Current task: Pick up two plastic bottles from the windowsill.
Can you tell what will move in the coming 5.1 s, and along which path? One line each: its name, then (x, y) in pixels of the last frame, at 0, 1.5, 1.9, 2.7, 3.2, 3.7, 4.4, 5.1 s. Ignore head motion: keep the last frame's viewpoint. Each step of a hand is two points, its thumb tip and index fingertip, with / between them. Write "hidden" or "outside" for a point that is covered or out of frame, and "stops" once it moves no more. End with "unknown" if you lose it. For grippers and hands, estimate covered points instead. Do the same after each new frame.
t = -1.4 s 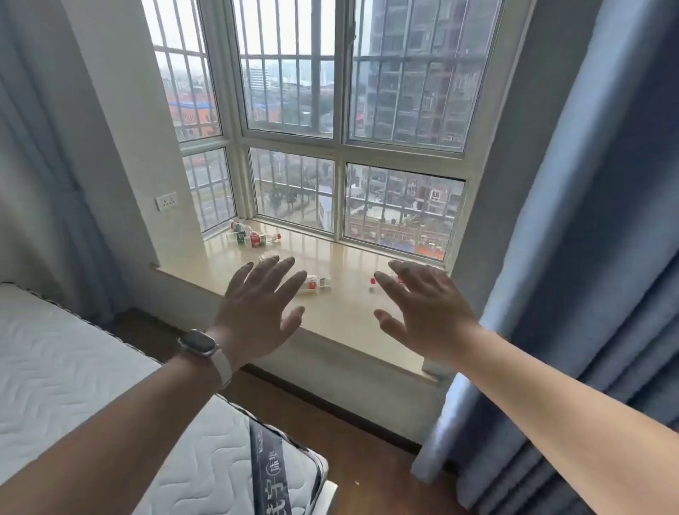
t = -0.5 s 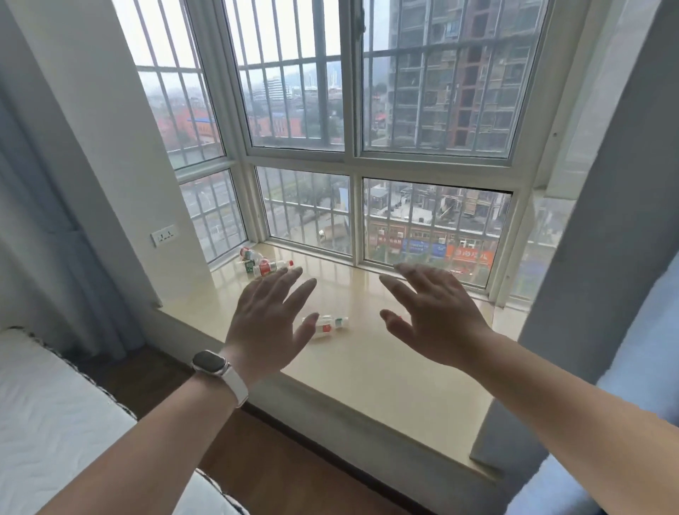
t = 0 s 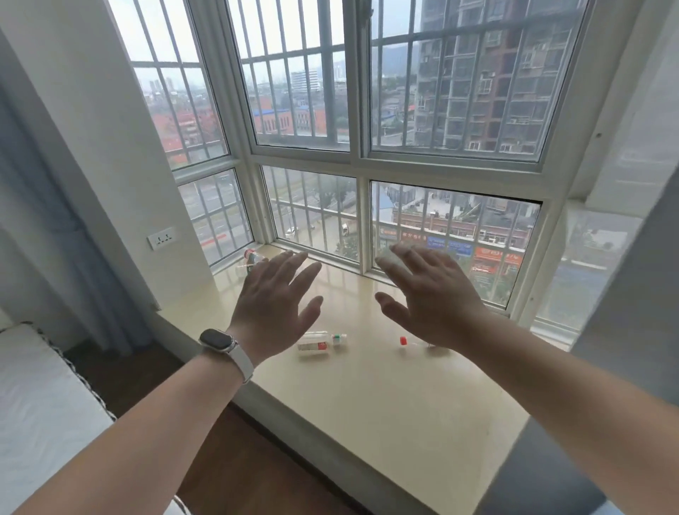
square clear bottle with white cap: (319, 341) (319, 341) (319, 341) (323, 343) (332, 330) (350, 303) (360, 269) (369, 240)
red-capped water bottle with red label: (422, 343) (422, 343) (422, 343) (432, 339) (428, 338) (422, 320) (425, 283) (424, 259)
left hand: (315, 300)/(310, 270) (313, 261)/(317, 247) (332, 304)/(336, 296) (320, 351)/(321, 340) (333, 337)/(329, 326) (350, 311)/(347, 300) (368, 275)/(360, 268) (377, 246)/(372, 232)
right hand: (383, 297)/(387, 262) (354, 267)/(363, 257) (382, 305)/(390, 299) (432, 344)/(432, 333) (424, 342)/(429, 332) (417, 325)/(428, 314) (416, 290)/(435, 276) (409, 264)/(424, 256)

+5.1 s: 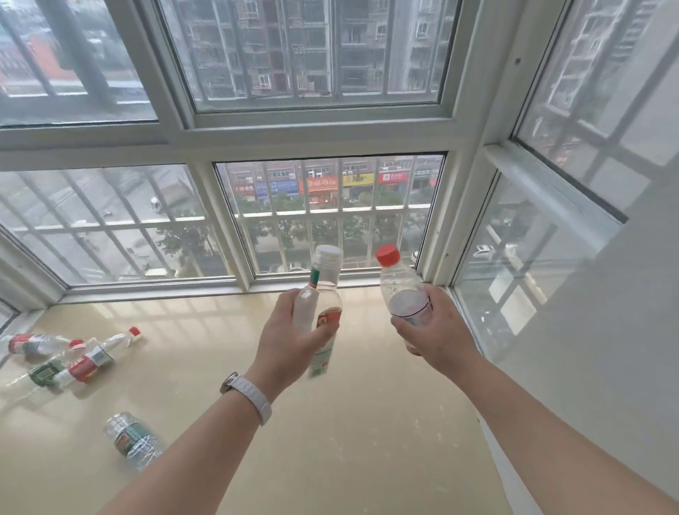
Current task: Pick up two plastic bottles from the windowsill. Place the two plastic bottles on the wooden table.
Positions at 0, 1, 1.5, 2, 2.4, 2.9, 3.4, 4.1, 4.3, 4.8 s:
square clear bottle with white cap: (319, 311) (472, 448) outside hidden hidden hidden hidden hidden hidden hidden
red-capped water bottle with red label: (406, 298) outside outside hidden hidden hidden hidden hidden hidden hidden
left hand: (337, 316)/(316, 293) (473, 493)/(475, 419) outside unknown
right hand: (395, 320)/(406, 294) outside unknown

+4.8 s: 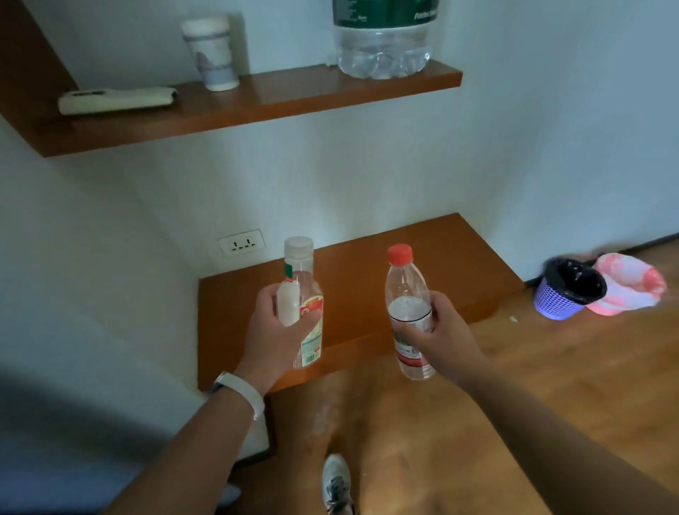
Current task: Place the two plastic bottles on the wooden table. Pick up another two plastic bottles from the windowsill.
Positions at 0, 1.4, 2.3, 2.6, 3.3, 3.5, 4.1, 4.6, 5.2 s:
square clear bottle with white cap: (301, 306) (292, 248) (290, 244) (291, 242) (296, 236) (296, 237) (296, 237) (296, 237) hidden
red-capped water bottle with red label: (410, 314) (335, 224) (330, 223) (330, 224) (330, 223) (331, 225) (331, 225) (331, 225) hidden
left hand: (318, 309)/(291, 286) (304, 242)/(283, 239) (305, 240)/(279, 245) (307, 244)/(284, 238) (306, 237)/(275, 235) (299, 242)/(274, 231) (290, 222)/(273, 211) (201, 329)/(171, 316) outside
right hand: (391, 325)/(409, 296) (328, 236)/(336, 218) (325, 235)/(330, 217) (327, 236)/(332, 219) (329, 239)/(334, 220) (338, 229)/(345, 211) (332, 202)/(324, 192) (225, 292)/(206, 276) outside

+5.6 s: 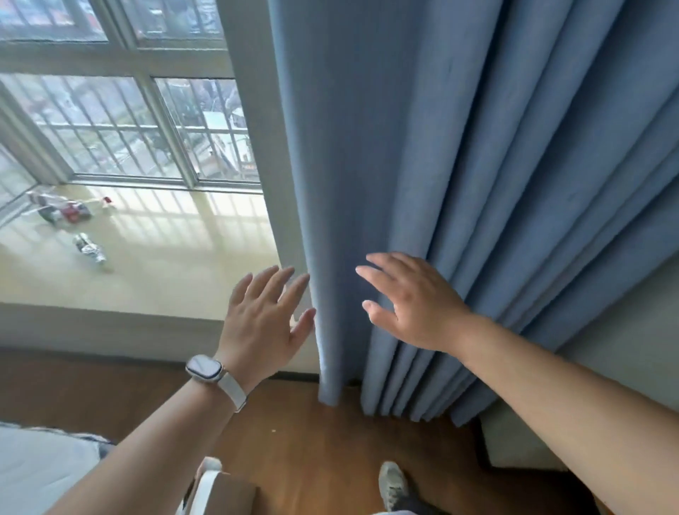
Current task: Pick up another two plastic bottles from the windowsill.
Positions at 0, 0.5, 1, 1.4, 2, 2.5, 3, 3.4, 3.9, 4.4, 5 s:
left hand: (308, 309)/(299, 282) (217, 280)/(195, 259) (114, 302)/(86, 289) (8, 282)/outside outside outside outside outside outside outside outside
right hand: (367, 302)/(366, 270) (274, 266)/(261, 243) (177, 266)/(157, 246) (84, 250)/(72, 229) (1, 258)/outside outside outside outside outside outside outside

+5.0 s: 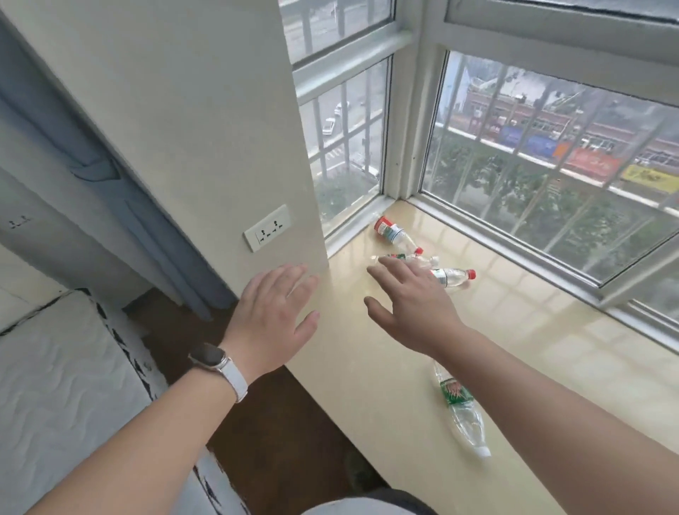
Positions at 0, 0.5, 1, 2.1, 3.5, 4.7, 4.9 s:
red-capped water bottle with red label: (437, 278) (437, 278) (437, 278) (441, 278) (455, 250) outside outside
white-capped water bottle with green label: (459, 405) (459, 405) (459, 405) (459, 395) (485, 340) outside outside
left hand: (313, 313)/(308, 284) (402, 269)/(405, 249) (425, 273)/(433, 264) (434, 287)/(432, 272) (441, 272)/(448, 249) (636, 508)/outside outside
right hand: (369, 302)/(374, 274) (443, 291)/(452, 270) (461, 329)/(476, 320) (446, 390)/(461, 384) (465, 338)/(492, 337) outside unknown

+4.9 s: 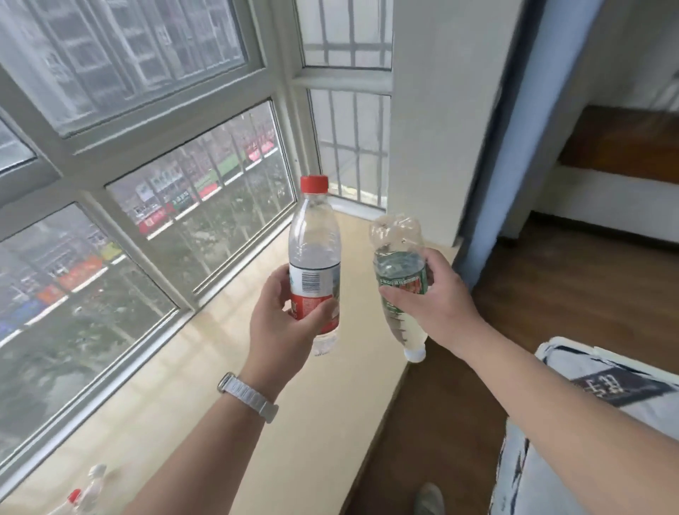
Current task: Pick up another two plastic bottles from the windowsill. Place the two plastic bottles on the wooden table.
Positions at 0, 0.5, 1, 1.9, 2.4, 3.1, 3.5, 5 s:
red-capped water bottle with red label: (314, 268) (507, 195) (586, 164) (628, 84) outside outside outside outside
white-capped water bottle with green label: (402, 285) (595, 232) (676, 215) outside outside outside outside outside
left hand: (334, 306)/(309, 271) (519, 231)/(499, 196) (592, 191)/(574, 165) (633, 101)/(617, 88) outside outside outside outside
right hand: (382, 290)/(400, 259) (572, 235)/(604, 208) (654, 206)/outside (678, 122)/outside outside outside outside outside

